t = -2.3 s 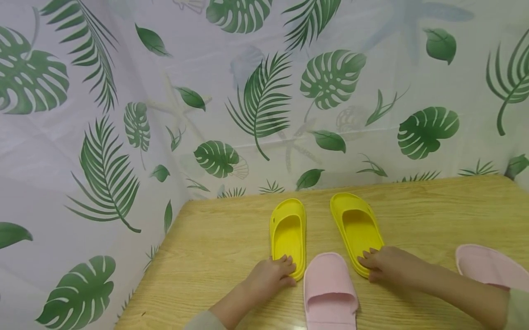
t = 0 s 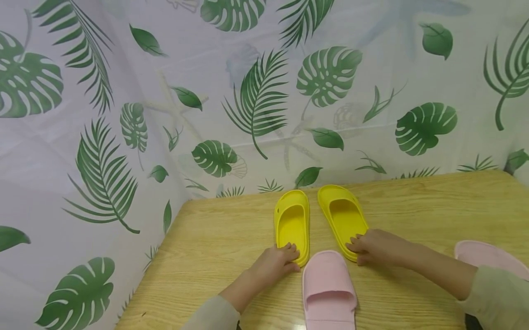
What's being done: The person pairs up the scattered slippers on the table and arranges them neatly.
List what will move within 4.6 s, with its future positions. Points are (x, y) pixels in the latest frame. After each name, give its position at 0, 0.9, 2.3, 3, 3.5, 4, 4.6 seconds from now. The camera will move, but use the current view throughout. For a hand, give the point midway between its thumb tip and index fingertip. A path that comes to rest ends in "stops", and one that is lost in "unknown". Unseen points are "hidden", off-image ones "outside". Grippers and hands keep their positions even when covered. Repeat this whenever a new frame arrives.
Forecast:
yellow slipper: (344, 223) (339, 219) (334, 217) stops
left hand: (306, 253) (308, 248) (308, 242) (308, 241) (308, 241) (310, 238) (317, 240)
right hand: (352, 250) (348, 246) (341, 242) (335, 242) (336, 241) (339, 239) (342, 237)

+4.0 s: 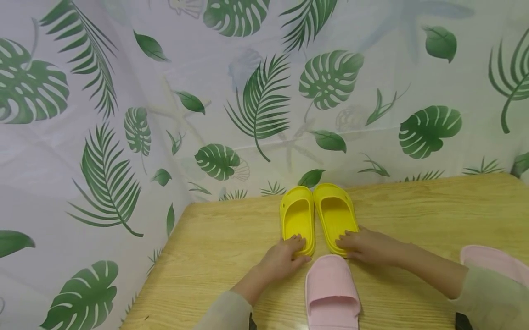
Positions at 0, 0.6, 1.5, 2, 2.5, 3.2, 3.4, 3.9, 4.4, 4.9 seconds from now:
pink slipper: (499, 267) (499, 267) (499, 267) (499, 267) (499, 267) (499, 267) (499, 267) (499, 267) (499, 267) (496, 288)
left hand: (312, 241) (320, 243) (326, 244) (336, 252) (342, 259) (355, 264) (357, 266) unknown
right hand: (342, 243) (345, 240) (361, 234) (378, 236) (394, 239) (420, 243) (428, 244) (446, 251) (458, 258) (465, 266)

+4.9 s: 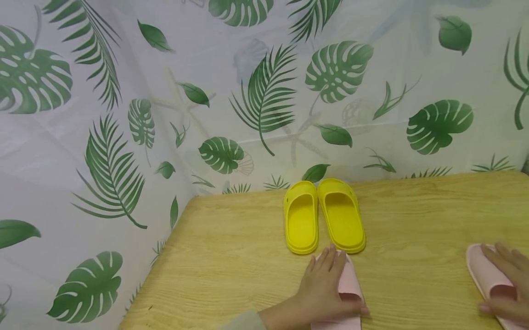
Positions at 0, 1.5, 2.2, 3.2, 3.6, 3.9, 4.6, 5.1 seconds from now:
pink slipper: (337, 295) (339, 296) (340, 296) (342, 296) (344, 297) (345, 298) (348, 298) (350, 298)
left hand: (356, 267) (357, 272) (356, 273) (358, 274) (360, 274) (362, 274) (364, 275) (367, 275)

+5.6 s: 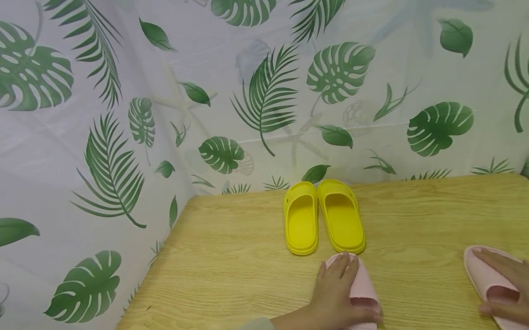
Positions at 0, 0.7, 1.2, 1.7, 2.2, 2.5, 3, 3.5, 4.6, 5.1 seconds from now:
pink slipper: (353, 299) hidden hidden (358, 300) (361, 300) (363, 299) (366, 300) (369, 300) (376, 298) (380, 298)
pink slipper: (504, 289) (504, 289) (503, 288) (502, 288) (502, 287) (501, 287) (500, 287) (497, 286) stops
right hand: (466, 268) (466, 267) (465, 267) (465, 267) (464, 266) (464, 265) (462, 266) (461, 264) (458, 262) (455, 262)

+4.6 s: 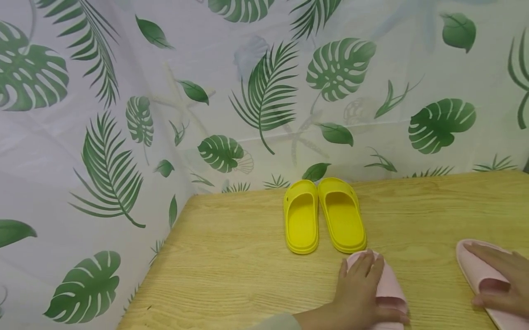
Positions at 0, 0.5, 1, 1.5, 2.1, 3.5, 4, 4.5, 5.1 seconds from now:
pink slipper: (377, 298) (381, 297) (383, 297) (388, 296) (392, 295) (400, 291) (403, 289) (405, 287) (407, 285)
pink slipper: (498, 284) (496, 283) (494, 283) (493, 282) (490, 281) (487, 281) (486, 281) stops
left hand: (393, 274) (396, 273) (399, 274) (402, 273) (405, 271) (413, 266) (415, 264) (416, 263) (419, 260)
right hand: (460, 261) (457, 260) (456, 259) (454, 259) (451, 258) (447, 256) (445, 255) stops

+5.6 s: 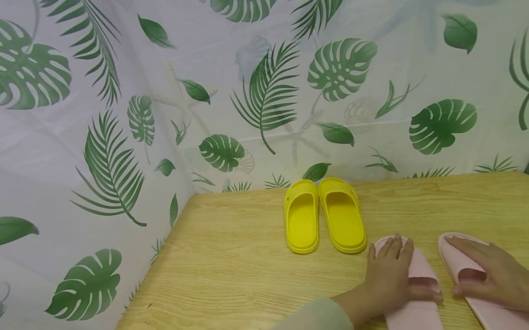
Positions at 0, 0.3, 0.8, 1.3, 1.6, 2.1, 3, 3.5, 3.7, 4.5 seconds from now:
right hand: (441, 253) (440, 253) (437, 251) (435, 250) (435, 249) (435, 248) (438, 248) (441, 247) (442, 251) (469, 295)

